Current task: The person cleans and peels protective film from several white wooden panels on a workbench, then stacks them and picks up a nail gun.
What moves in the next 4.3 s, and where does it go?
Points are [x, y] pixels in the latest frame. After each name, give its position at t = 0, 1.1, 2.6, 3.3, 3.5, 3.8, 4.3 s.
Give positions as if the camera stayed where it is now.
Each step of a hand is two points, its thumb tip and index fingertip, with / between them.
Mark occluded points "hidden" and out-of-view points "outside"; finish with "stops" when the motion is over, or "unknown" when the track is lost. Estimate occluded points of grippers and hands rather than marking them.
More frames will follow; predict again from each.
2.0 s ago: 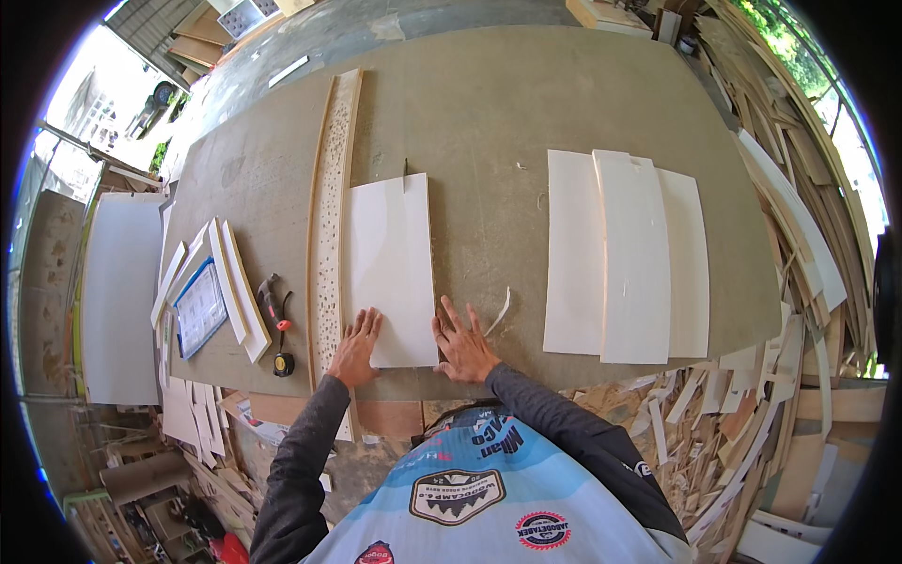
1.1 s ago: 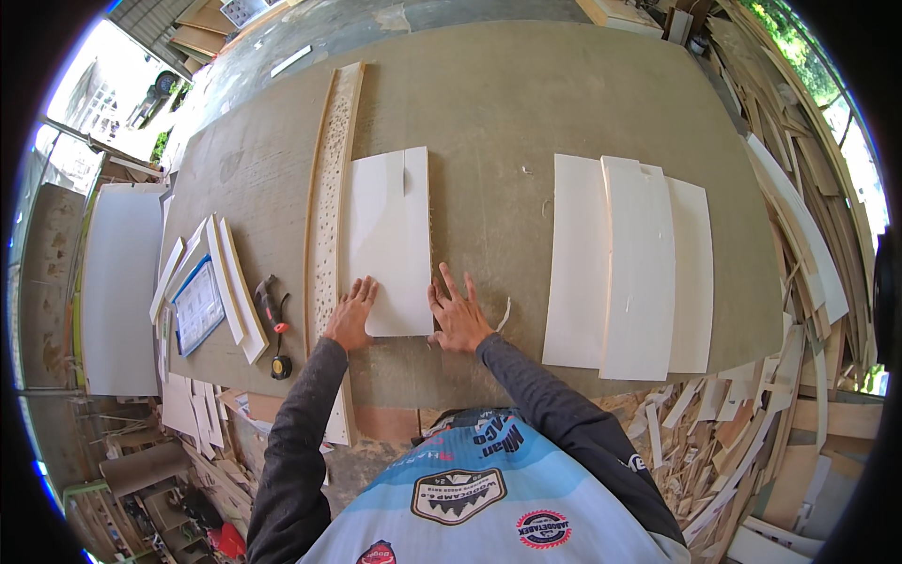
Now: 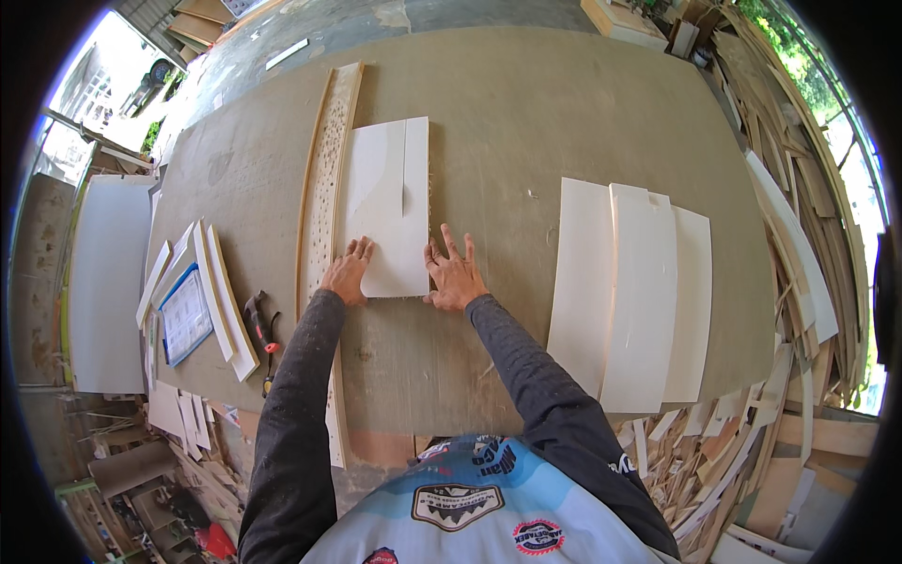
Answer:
white wooden panel: [383, 206] [381, 169] [378, 123] [370, 97] [326, 124] [264, 192] [344, 335]
narrow white offcut strip: hidden [416, 165] [440, 108] [451, 106] [436, 106] [450, 115] [662, 247]
left hand: [361, 300]/[369, 241] [359, 257]/[368, 202] [357, 196]/[371, 148] [376, 134]/[362, 117] [315, 145]/[306, 143] [239, 269]/[227, 255] [339, 412]/[337, 396]
right hand: [429, 299]/[428, 246] [427, 255]/[428, 204] [453, 175]/[468, 144] [466, 168]/[485, 145] [451, 165]/[475, 142] [465, 174]/[482, 158] [623, 348]/[629, 338]

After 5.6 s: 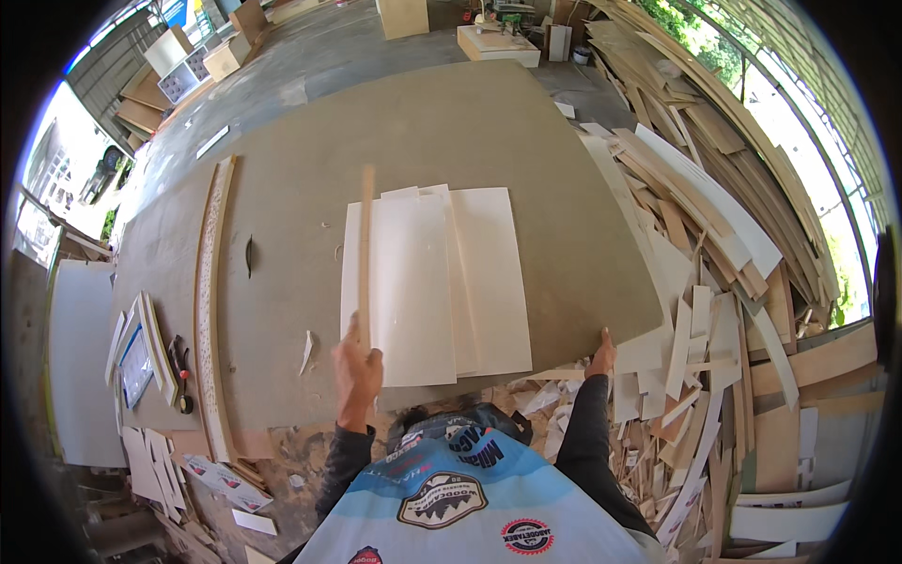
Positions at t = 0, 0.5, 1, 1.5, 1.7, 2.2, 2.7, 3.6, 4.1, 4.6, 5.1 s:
white wooden panel: [366, 275] [415, 287] [417, 288] [407, 284] [409, 304] [413, 309] [410, 311] [411, 312] [410, 316] [424, 310] [425, 316]
small strip of protective film: hidden hidden hidden hidden hidden hidden hidden [367, 313] [445, 233] [533, 199] [612, 262]
left hand: [370, 353]/[357, 319] [446, 346]/[429, 298] [409, 334]/[366, 323] [396, 334]/[379, 322] [393, 366]/[371, 356] [379, 398]/[376, 395] [366, 390]/[358, 385] [365, 389]/[358, 383] [363, 391]/[356, 385] [361, 393]/[357, 387] [360, 391]/[348, 384]
right hand: [610, 331]/[604, 333] [604, 336]/[619, 336] [440, 324]/[453, 306] [425, 310]/[437, 289] [433, 344]/[449, 336] [379, 318]/[372, 320] [371, 315]/[372, 313] [384, 313]/[380, 312] [509, 180]/[504, 189] [609, 148]/[608, 153] [563, 259]/[566, 257]

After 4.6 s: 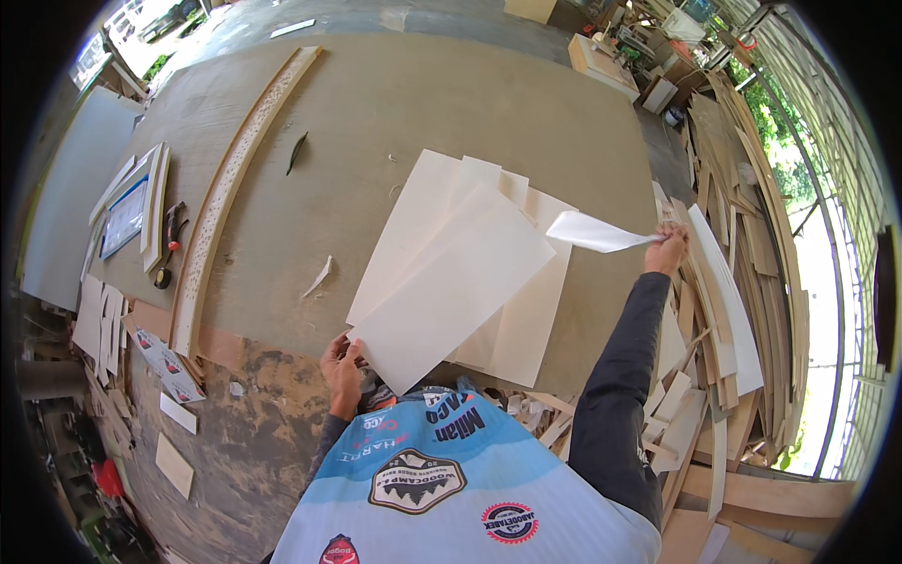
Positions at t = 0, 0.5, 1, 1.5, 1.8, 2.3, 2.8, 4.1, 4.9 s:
white wooden panel: [451, 285] [454, 293] [448, 296] [449, 297] [448, 298] [451, 297] [446, 299] [443, 281] [437, 300]
small strip of protective film: [599, 234] [636, 320] stops
left hand: [355, 339]/[352, 331] [359, 340]/[348, 327] [351, 350]/[344, 342] [353, 352]/[348, 344] [354, 352]/[349, 345] [353, 353]/[349, 345] [352, 353]/[347, 346] [345, 373]/[342, 369] [337, 349]/[344, 342]
right hand: [679, 224]/[676, 227] [592, 296]/[595, 295] [537, 258]/[543, 248] [538, 260]/[544, 249] [540, 257]/[542, 254] [550, 251]/[549, 250] [542, 254]/[540, 264] [566, 220]/[526, 210] [406, 318]/[398, 308]

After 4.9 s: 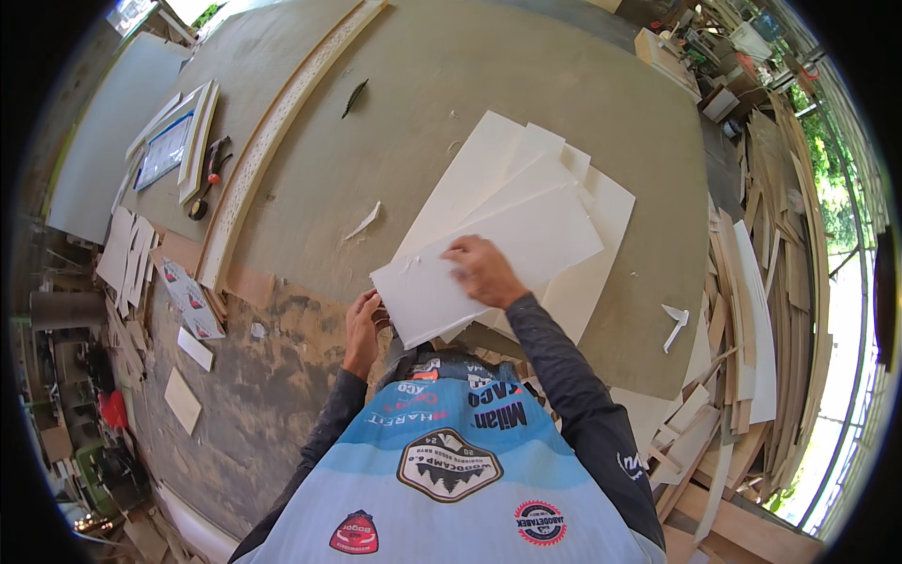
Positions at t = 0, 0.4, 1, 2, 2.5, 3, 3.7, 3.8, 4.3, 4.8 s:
crumpled protective film: hidden hidden [411, 303] [410, 271] [456, 241] [590, 230] [724, 292] [688, 271] [598, 224] [594, 236]
left hand: [375, 296]/[384, 290] [385, 313]/[393, 307] [409, 335]/[400, 301] [406, 324]/[399, 300] [405, 317]/[403, 307] [404, 313]/[402, 303] [406, 307]/[404, 310] stops
right hand: [454, 276]/[447, 263] [424, 361]/[423, 345] [411, 300]/[416, 294] [416, 263]/[424, 258] [475, 214]/[468, 218] [667, 234]/[669, 236] [766, 285]/[770, 284] [647, 265]/[651, 254] [593, 222]/[593, 217] [605, 240]/[601, 229]

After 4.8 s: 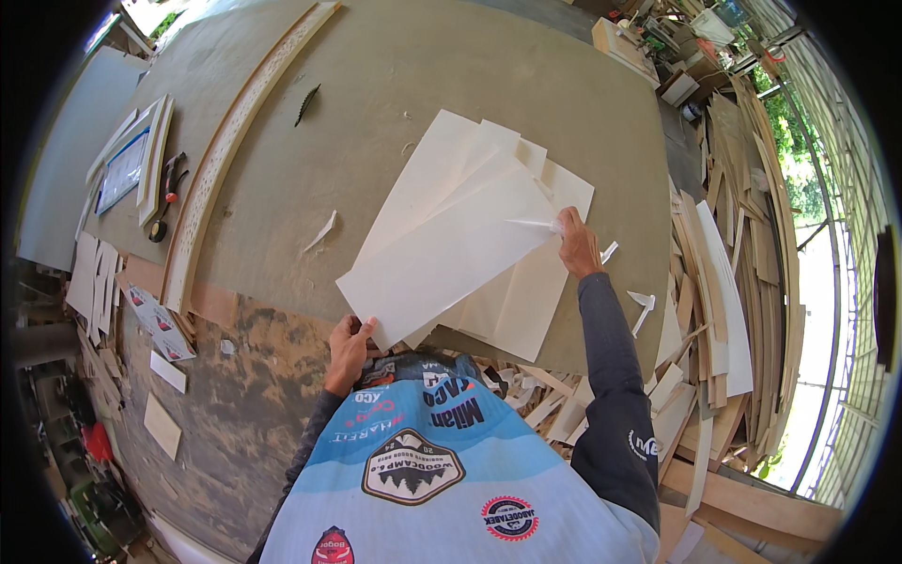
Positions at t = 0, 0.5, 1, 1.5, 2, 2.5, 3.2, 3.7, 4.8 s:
white wooden panel: [448, 254] [447, 250] [448, 238] [453, 247] [453, 247] [453, 247] [458, 239] [430, 200] [350, 218]
crumpled protective film: [552, 228] [465, 289] [336, 444] [470, 300] [529, 331] [536, 365] hidden hidden hidden
left hand: [370, 318]/[371, 323] [374, 316]/[375, 320] [360, 321]/[368, 314] [448, 355]/[453, 314] [520, 354]/[517, 359] [504, 359]/[515, 347] [405, 337]/[379, 252] [360, 304]/[362, 252] [351, 303]/[341, 287]
right hand: [564, 231]/[559, 221] [462, 349]/[453, 335] [371, 542]/[368, 527] [497, 288]/[484, 294] [489, 399]/[537, 344] [561, 347]/[555, 347] [687, 400]/[695, 430] [559, 318]/[565, 315] [465, 291]/[478, 284]

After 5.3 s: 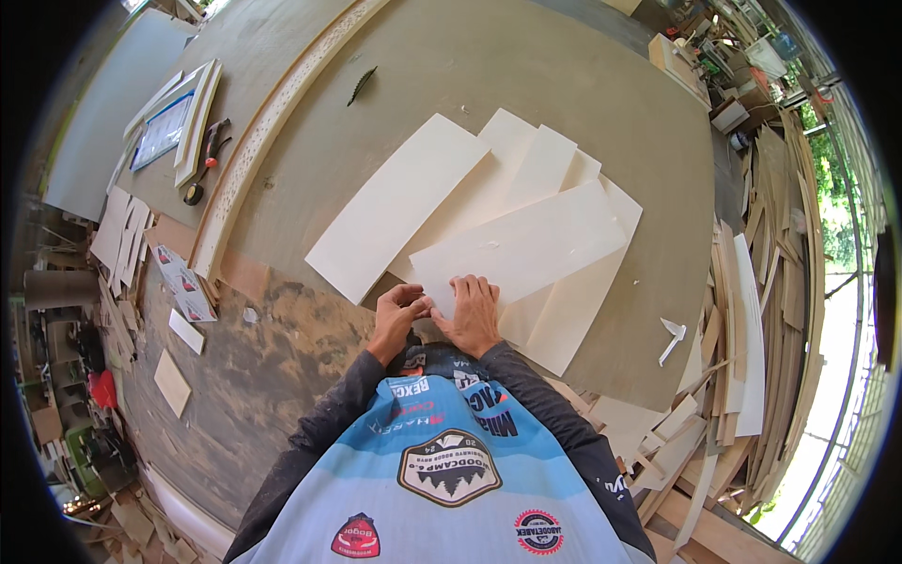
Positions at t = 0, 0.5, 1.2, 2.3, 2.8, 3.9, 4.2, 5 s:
left hand: [425, 297]/[423, 288] [436, 296]/[431, 287] [436, 290]/[439, 268] [394, 328]/[391, 325] [433, 298]/[427, 293] [431, 298]/[435, 285] [429, 297]/[433, 283] [425, 293]/[429, 281]
right hand: [434, 312]/[452, 284] [444, 307]/[460, 284] [462, 307]/[471, 291] [439, 319]/[449, 299] [441, 313]/[461, 295] [451, 308]/[455, 308] [457, 307]/[460, 301] [428, 338]/[436, 336]

